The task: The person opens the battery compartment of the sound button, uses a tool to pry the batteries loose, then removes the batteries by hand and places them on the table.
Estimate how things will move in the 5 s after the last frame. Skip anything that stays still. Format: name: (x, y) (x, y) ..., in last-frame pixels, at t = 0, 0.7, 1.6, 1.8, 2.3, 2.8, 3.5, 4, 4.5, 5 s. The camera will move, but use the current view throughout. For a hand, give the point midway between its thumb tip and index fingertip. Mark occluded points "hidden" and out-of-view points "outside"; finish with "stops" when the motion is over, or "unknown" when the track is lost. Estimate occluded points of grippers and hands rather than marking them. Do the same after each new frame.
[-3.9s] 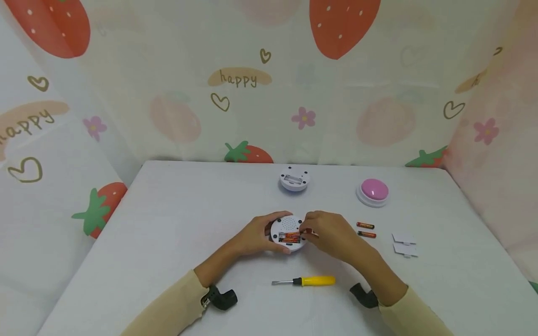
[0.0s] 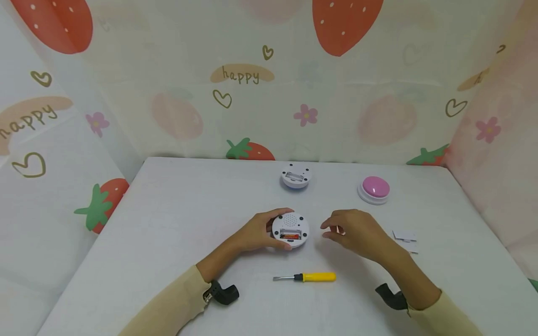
orange and black battery: (290, 236) (290, 237) (289, 237) (289, 236) (299, 231) (335, 233) (363, 241) (368, 245) stops
right hand: (317, 231) (291, 236) (291, 233) (291, 233) (302, 230) (336, 233) (363, 239) (367, 241) (366, 242) (363, 245)

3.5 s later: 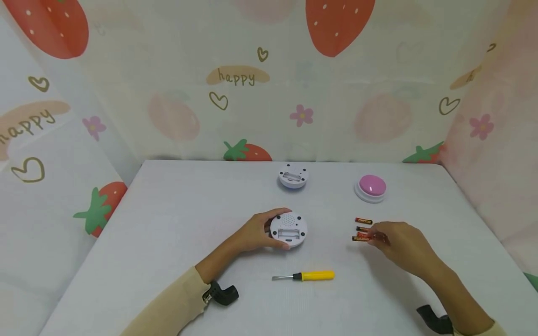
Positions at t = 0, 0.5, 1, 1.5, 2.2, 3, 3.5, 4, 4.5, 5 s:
white round sound button: (288, 229) (289, 229) (289, 229) (289, 229) (289, 229) (288, 229) (287, 230) (287, 231) (287, 230) (273, 206)
orange and black battery: (361, 239) (366, 243) (365, 243) (365, 243) (365, 243) (368, 244) stops
left hand: (286, 224) (286, 224) (286, 224) (286, 224) (286, 224) (286, 224) (285, 223) (284, 225) (284, 224) (269, 204)
right hand: (360, 237) (365, 239) (363, 240) (361, 243) (362, 241) (310, 229) (296, 229) (295, 229) (293, 227) (281, 208)

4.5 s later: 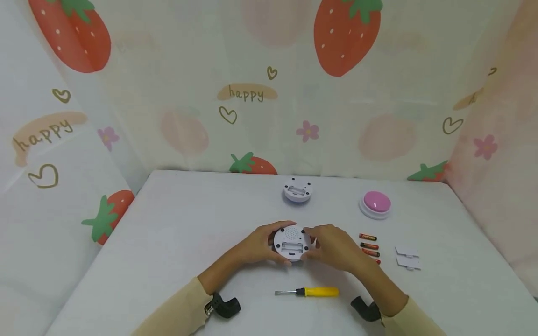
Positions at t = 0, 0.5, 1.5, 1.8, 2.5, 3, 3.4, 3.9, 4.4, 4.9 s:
white round sound button: (292, 243) (278, 218) (248, 190) stops
left hand: (288, 237) (274, 216) (245, 189) (244, 188) (242, 187) (249, 179) (303, 186) (339, 186) (355, 196) (357, 202)
right hand: (297, 239) (286, 220) (254, 192) (253, 191) (260, 195) (288, 194) (319, 192) (359, 189) (372, 194) (370, 200)

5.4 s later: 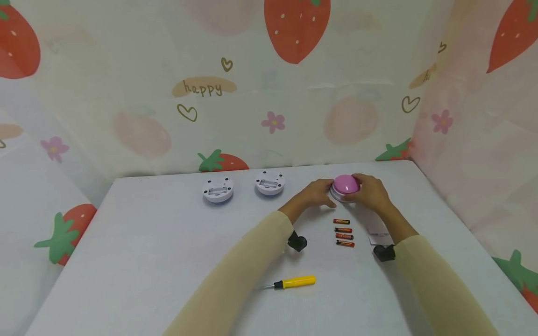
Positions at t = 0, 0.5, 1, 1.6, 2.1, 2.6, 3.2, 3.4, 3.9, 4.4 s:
pink-topped sound button with white base: (345, 188) (339, 187) (316, 200) (285, 224) (277, 226) (275, 230) (275, 229) (274, 230) (269, 233) (268, 239)
left hand: (328, 190) (319, 191) (297, 196) (277, 218) (268, 216) (264, 216) (266, 224) (267, 226) (264, 229) (264, 235)
right hand: (339, 185) (332, 186) (311, 198) (285, 217) (277, 216) (276, 218) (275, 219) (273, 220) (271, 225) (271, 230)

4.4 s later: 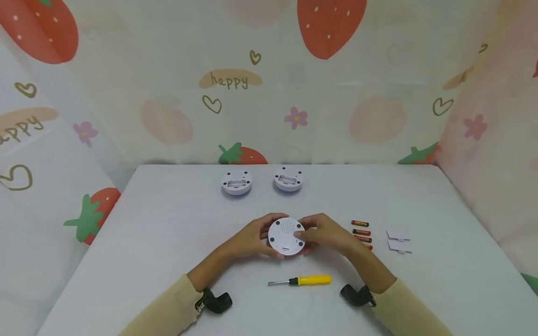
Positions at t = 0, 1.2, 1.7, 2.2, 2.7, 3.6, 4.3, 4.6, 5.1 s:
white plastic battery cover: (286, 245) (281, 243) (280, 242) (280, 240) (280, 240) (282, 238) (283, 237) (297, 237) (336, 245)
right hand: (288, 227) (283, 244) (283, 244) (283, 241) (286, 238) (287, 238) (290, 238) (303, 239) (335, 246)

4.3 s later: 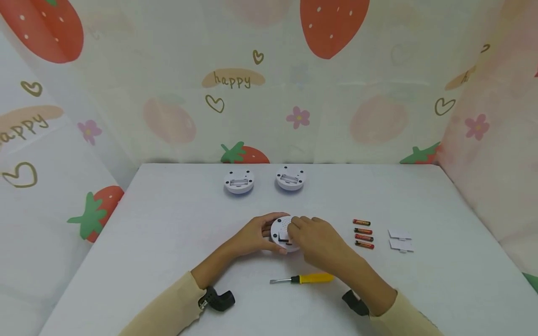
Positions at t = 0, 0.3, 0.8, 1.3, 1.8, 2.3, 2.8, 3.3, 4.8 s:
white plastic battery cover: (285, 236) (298, 236) (338, 243) (367, 249) (391, 257) (399, 264) (400, 266) hidden (408, 266)
right hand: (292, 237) (305, 237) (336, 244) (366, 251) (386, 259) (396, 263) (402, 267) (385, 260) (298, 272)

